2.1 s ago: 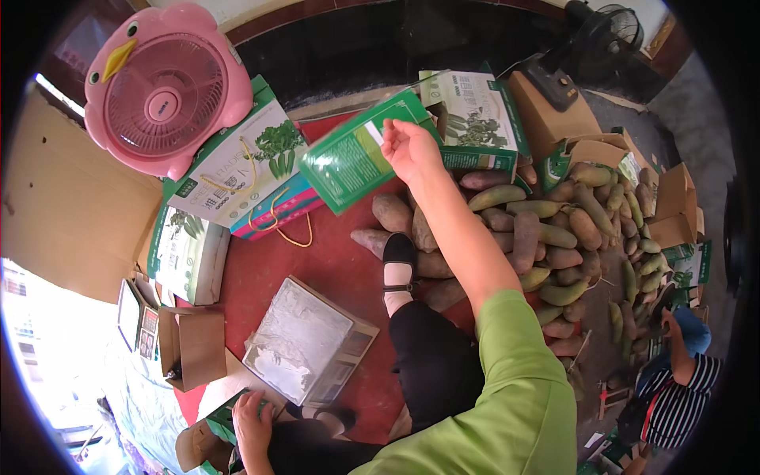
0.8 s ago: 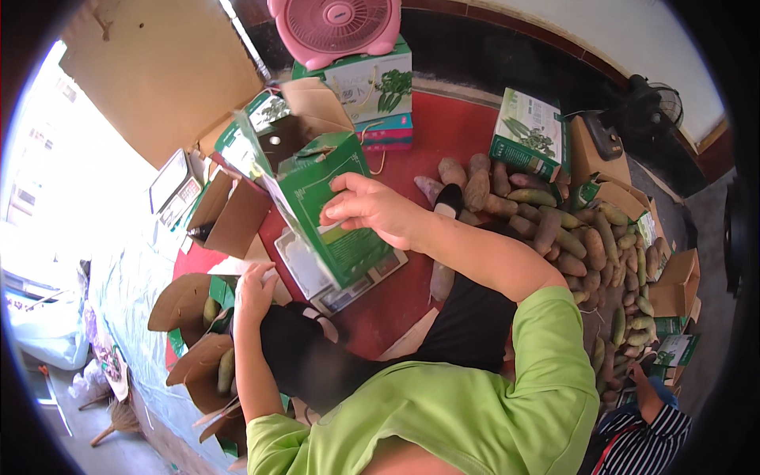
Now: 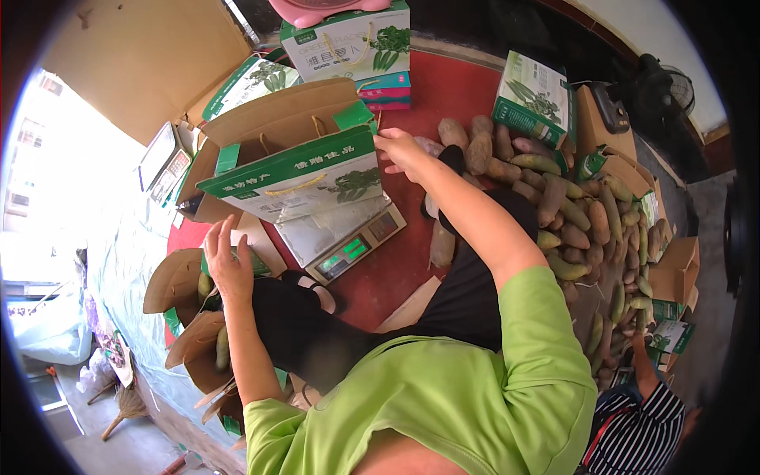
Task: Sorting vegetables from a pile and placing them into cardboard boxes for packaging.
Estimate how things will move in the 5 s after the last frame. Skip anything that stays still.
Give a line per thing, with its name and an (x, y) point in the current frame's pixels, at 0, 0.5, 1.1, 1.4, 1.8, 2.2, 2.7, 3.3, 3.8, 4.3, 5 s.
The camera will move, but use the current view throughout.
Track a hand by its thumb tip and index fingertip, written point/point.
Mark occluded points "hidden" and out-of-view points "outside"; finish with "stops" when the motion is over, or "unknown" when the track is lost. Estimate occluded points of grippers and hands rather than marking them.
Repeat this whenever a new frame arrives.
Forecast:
green and white cardboard gift box: (291, 160) (293, 168) (314, 177) (308, 179) (317, 179) (311, 183) (304, 180) (303, 177) (297, 174) (288, 182) (310, 185)
brown radish: hidden hidden hidden (467, 264) (467, 264) (467, 264) (461, 254) (490, 219) (373, 97) (284, 188) hidden
left hand: (244, 240)/(235, 218) (238, 203)/(224, 171) (261, 213)/(260, 202) (257, 217)/(254, 204) (261, 211)/(257, 204) (257, 217)/(253, 210) (254, 223)/(251, 217) (266, 221)/(267, 215) (268, 231)/(272, 226) (268, 242)/(270, 234) (261, 233)/(262, 224)
right hand: (372, 136)/(374, 138) (488, 118)/(479, 114) (472, 283)/(469, 282) (465, 287)/(465, 287) (496, 257)/(496, 253) (490, 246)/(492, 241) (457, 267)/(469, 255) (482, 237)/(498, 219) (381, 128)/(376, 75) (306, 183)/(290, 169) (418, 128)/(414, 115)

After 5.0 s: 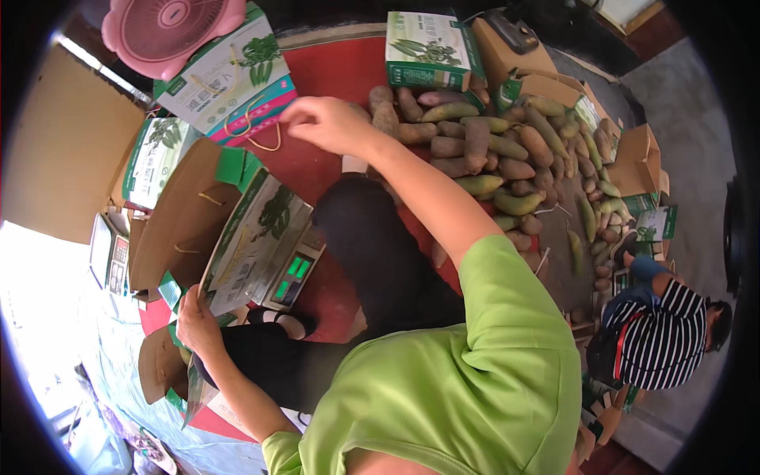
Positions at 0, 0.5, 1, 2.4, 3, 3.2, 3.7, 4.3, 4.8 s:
green radish: (477, 185) (477, 185) (477, 185) (482, 183) (474, 196) (472, 203) (444, 193) (279, 92) (180, 258)
long blunt brown radish: (476, 144) (476, 144) (476, 144) (408, 148) (419, 154) stops
left hand: (198, 296)/(197, 287) (194, 290)/(190, 284) (192, 293)/(187, 286) (186, 294)/(180, 286) (182, 299)/(177, 291) (182, 300)/(178, 292) (190, 297)/(187, 285) (197, 292)/(195, 280) (199, 296)/(198, 284)
right hand: (295, 135)/(288, 123) (454, 231)/(456, 227) (468, 186)/(478, 180) (442, 186)/(447, 178) (463, 198)/(462, 192) (457, 203)/(456, 197) (448, 208)/(449, 186) (308, 104)/(309, 61) (196, 255)/(184, 243)

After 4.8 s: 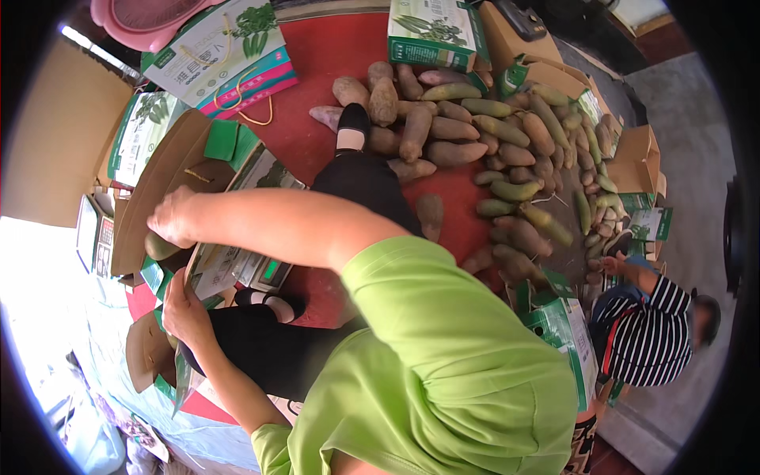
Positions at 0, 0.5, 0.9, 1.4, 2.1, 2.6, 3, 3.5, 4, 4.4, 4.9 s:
green and white cardboard gift box: (204, 199) (207, 219) (207, 215) (206, 215) (205, 211) (208, 206) (206, 203) (195, 211) (194, 214) (191, 225) (192, 222)
brown radish: hidden (442, 185) (442, 185) (442, 185) (442, 185) (447, 176) (428, 179) (417, 179) (305, 92) (158, 202) (212, 196)
right hand: (179, 240)/(167, 227) (173, 213)/(161, 193) (406, 153)/(403, 143) (423, 255)/(423, 247) (433, 232)/(439, 222) (433, 179)/(453, 168) (418, 182)/(439, 169) (415, 191)/(428, 168) (330, 100)/(349, 51) (181, 200)/(150, 171) (213, 171)/(202, 159)

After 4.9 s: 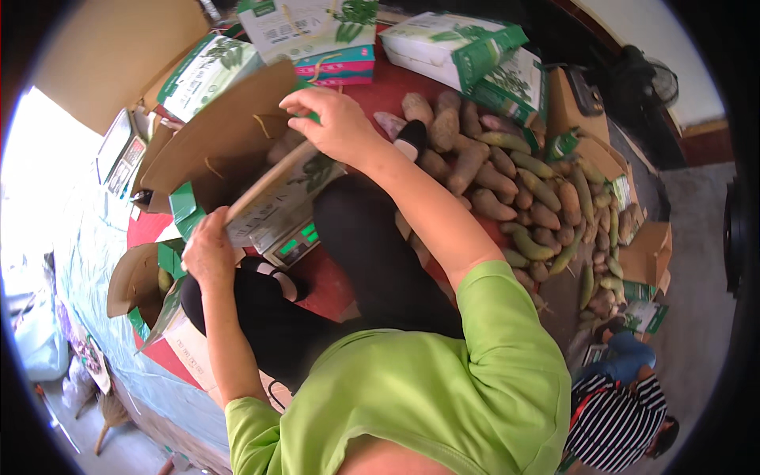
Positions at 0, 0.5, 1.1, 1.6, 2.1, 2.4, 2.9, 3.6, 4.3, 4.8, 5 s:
green and white cardboard gift box: (247, 166) (262, 157) (264, 161) (260, 163) (258, 161) (260, 156) (257, 157) (246, 165) (254, 164) (261, 161) (266, 157)
green radish: hidden hidden (529, 314) (529, 314) (529, 314) (529, 314) (528, 315) (483, 154) hidden hidden hidden
left hand: (218, 226)/(223, 210) (215, 221)/(218, 205) (209, 218)/(212, 204) (206, 214)/(207, 202) (206, 215)/(207, 203) (207, 223)/(211, 205) (215, 222)/(220, 205) (219, 219)/(223, 204) (215, 220)/(220, 203) (212, 214)/(214, 200) (214, 212)/(217, 198)
right hand: (296, 126)/(290, 111) (417, 231)/(416, 224) (446, 269)/(445, 265) (444, 284)/(446, 278) (474, 298)/(474, 289) (501, 301)/(501, 299) (503, 300)/(504, 294) (523, 171)/(538, 149) (371, 118)/(369, 99) (475, 259)/(477, 254) (474, 280)/(478, 276)

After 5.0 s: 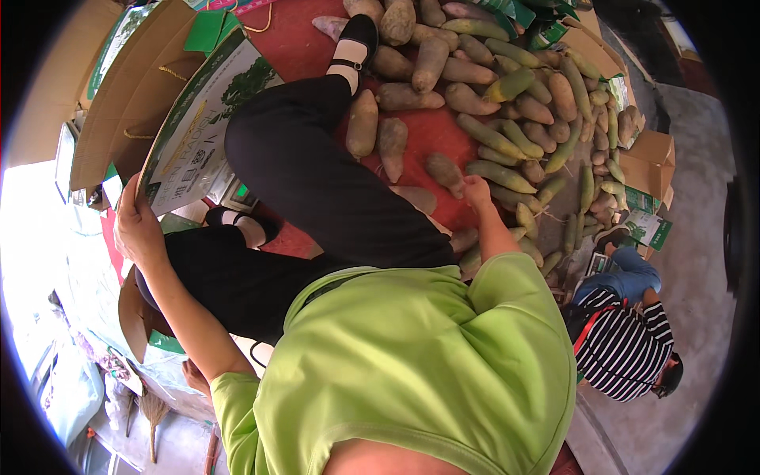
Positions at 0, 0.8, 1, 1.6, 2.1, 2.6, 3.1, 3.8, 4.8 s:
green and white cardboard gift box: (176, 109) (169, 125) (166, 131) (157, 133) (149, 134) (159, 133) (169, 111) (170, 115) (161, 125)
plump brown radish: (444, 173) (431, 173) (432, 176) (443, 117) outside (181, 104) stops
right hand: (460, 183)/(464, 178) (433, 182)/(433, 155) (433, 182)/(433, 157) (433, 127)/(454, 101) outside (341, 52)/(339, 42) (380, 166)/(379, 158) (410, 165)/(409, 158) (403, 203)/(406, 184)

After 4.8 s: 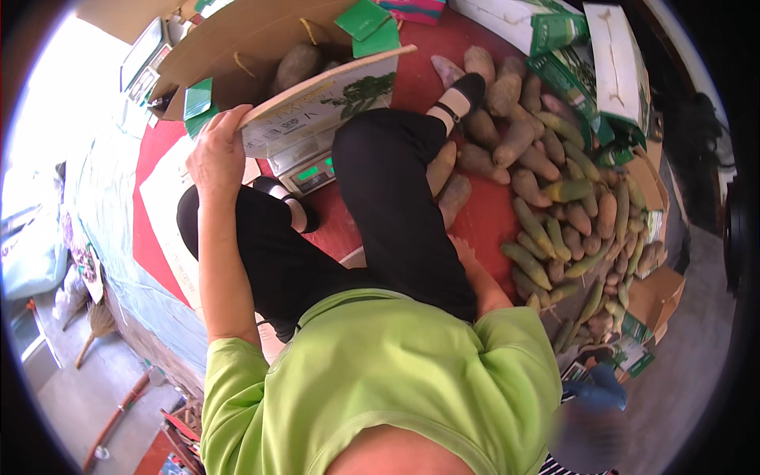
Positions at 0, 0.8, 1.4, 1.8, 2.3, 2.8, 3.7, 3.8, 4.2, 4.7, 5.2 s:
green and white cardboard gift box: (285, 77) (286, 81) (295, 81) (282, 78) (276, 72) (268, 76) (241, 86) (235, 88) (239, 91) (261, 65) (296, 55)
reddish brown radish: hidden (462, 221) (443, 222) (452, 246) stops
green radish: hidden hidden (486, 195) (486, 195) (489, 200) (501, 143) (287, 82) (293, 82) (305, 84) (320, 87) (320, 87)
left hand: (235, 126)/(247, 107) (229, 127)/(240, 107) (229, 127)/(241, 107) (223, 134)/(238, 108) (236, 133)/(246, 115) (246, 143)/(255, 118) (286, 121)/(286, 118) (290, 121)/(289, 117) (292, 121)/(290, 117) (254, 128)/(263, 111) (250, 126)/(264, 104)
right hand: (437, 252)/(446, 237) (455, 236)/(470, 218) (441, 242)/(457, 222) (476, 204)/(484, 205) (480, 194)/(491, 199) (487, 159)/(507, 140) (272, 74)/(245, 57) (284, 68)/(263, 52) (373, 34)/(361, 12) (361, 39)/(361, 21) (460, 139)/(461, 132)

